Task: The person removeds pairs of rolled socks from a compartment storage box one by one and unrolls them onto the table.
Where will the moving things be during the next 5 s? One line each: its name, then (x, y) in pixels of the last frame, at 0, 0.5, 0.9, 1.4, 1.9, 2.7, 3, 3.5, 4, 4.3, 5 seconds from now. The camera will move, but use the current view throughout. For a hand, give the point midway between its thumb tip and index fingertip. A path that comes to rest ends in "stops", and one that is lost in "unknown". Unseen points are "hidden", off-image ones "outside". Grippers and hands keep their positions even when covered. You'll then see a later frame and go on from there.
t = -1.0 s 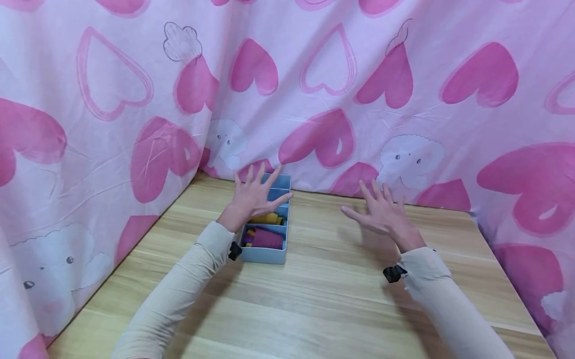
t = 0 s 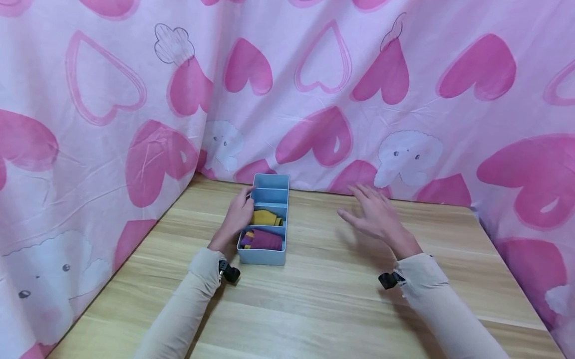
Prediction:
right hand: (345, 199) (326, 202) (303, 207) (279, 218) (274, 220) (268, 218) (268, 217) (266, 218) (266, 220) (265, 229) (265, 244)

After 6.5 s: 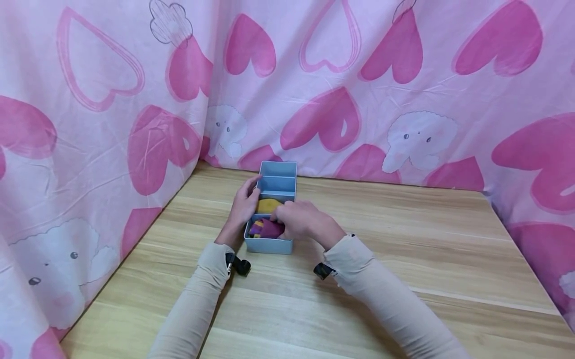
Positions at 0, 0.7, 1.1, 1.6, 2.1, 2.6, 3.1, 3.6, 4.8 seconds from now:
purple and maroon sock with yellow toe: (268, 228) (270, 228) (271, 227) (271, 226) (275, 221) (282, 216) (292, 215) (307, 213) (324, 235)
purple and maroon sock with yellow toe: (270, 228) (273, 228) (274, 227) (275, 225) (278, 221) (285, 216) (295, 214) (309, 212) (326, 232)
right hand: (274, 234) (275, 233) (276, 232) (276, 230) (279, 224) (286, 219) (295, 219) (309, 215) (330, 232)

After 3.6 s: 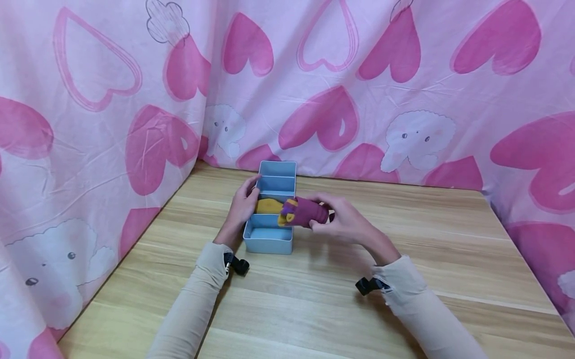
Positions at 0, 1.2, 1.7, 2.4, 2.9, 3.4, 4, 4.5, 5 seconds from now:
purple and maroon sock with yellow toe: (305, 212) (323, 235) (324, 234) (328, 228) (326, 226) stops
purple and maroon sock with yellow toe: (307, 211) (324, 232) (325, 231) (328, 226) (326, 223) (324, 222) (323, 221) stops
left hand: (259, 180) (258, 179) (314, 198) (333, 253) (334, 250) (333, 247) (332, 253) stops
right hand: (307, 215) (328, 232) (331, 229) (333, 223) (332, 223) (332, 221) (331, 220) (330, 223) (331, 218)

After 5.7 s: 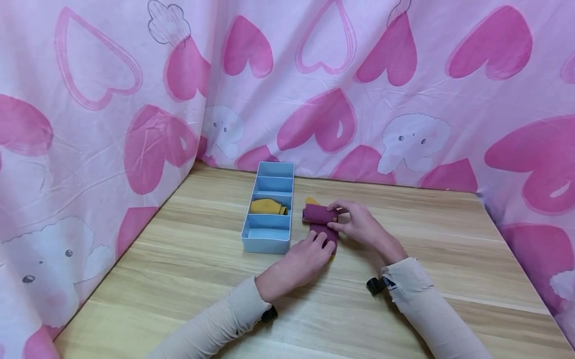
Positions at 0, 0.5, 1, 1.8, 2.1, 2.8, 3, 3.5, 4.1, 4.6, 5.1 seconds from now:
left hand: (329, 253) (328, 257) (329, 258) (329, 260) (328, 260) (328, 260) (329, 260) (330, 260) (332, 262) stops
right hand: (329, 219) (330, 214) (330, 216) (331, 212) (329, 213) (334, 204) (331, 205) (331, 205) (328, 206) (329, 203) (331, 201)

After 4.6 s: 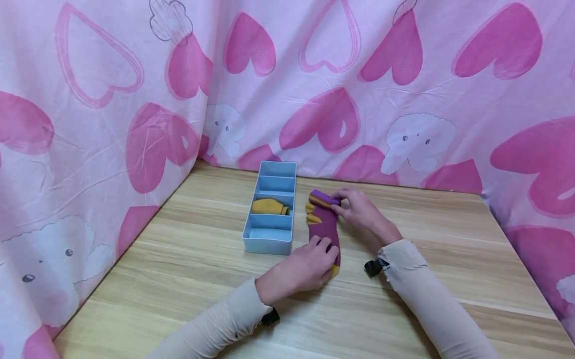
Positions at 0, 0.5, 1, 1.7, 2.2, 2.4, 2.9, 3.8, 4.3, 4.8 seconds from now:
purple and maroon sock with yellow toe: (315, 210) (314, 210) (312, 212) (312, 214) (313, 216) (313, 216) (312, 218) stops
left hand: (334, 266) (335, 267) (336, 270) (338, 274) (339, 277) (339, 278) (340, 280) (341, 284) (342, 284) (346, 277)
right hand: (332, 203) (333, 202) (332, 204) (332, 205) (334, 202) (335, 202) (333, 203) (336, 197) (338, 193) (342, 196)

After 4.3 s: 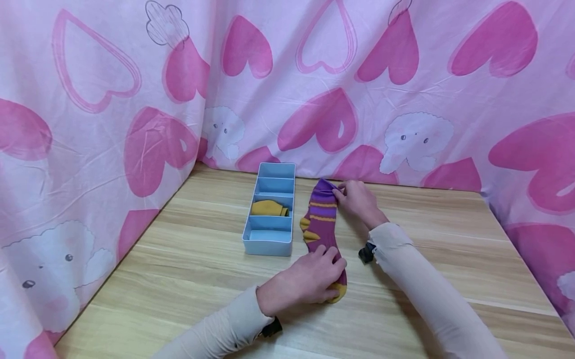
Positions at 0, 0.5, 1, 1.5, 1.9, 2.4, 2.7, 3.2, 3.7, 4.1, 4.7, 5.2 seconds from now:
purple and maroon sock with yellow toe: (322, 232) (322, 231) (333, 259) (332, 256) (333, 255) (333, 252) (333, 250) (336, 241) (335, 242) (343, 239) (355, 236) (351, 236)
purple and maroon sock with yellow toe: (308, 224) (311, 224) (321, 213) stops
left hand: (342, 284) (346, 277) (338, 236) (331, 228) (331, 230) (328, 229) (329, 228) (328, 225) (329, 231) (325, 233) (323, 237) (323, 239)
right hand: (338, 193) (341, 196) (332, 206) (328, 214) (334, 215) (339, 219) (342, 219) (350, 216) (340, 220) (352, 220) (360, 212) (355, 210)

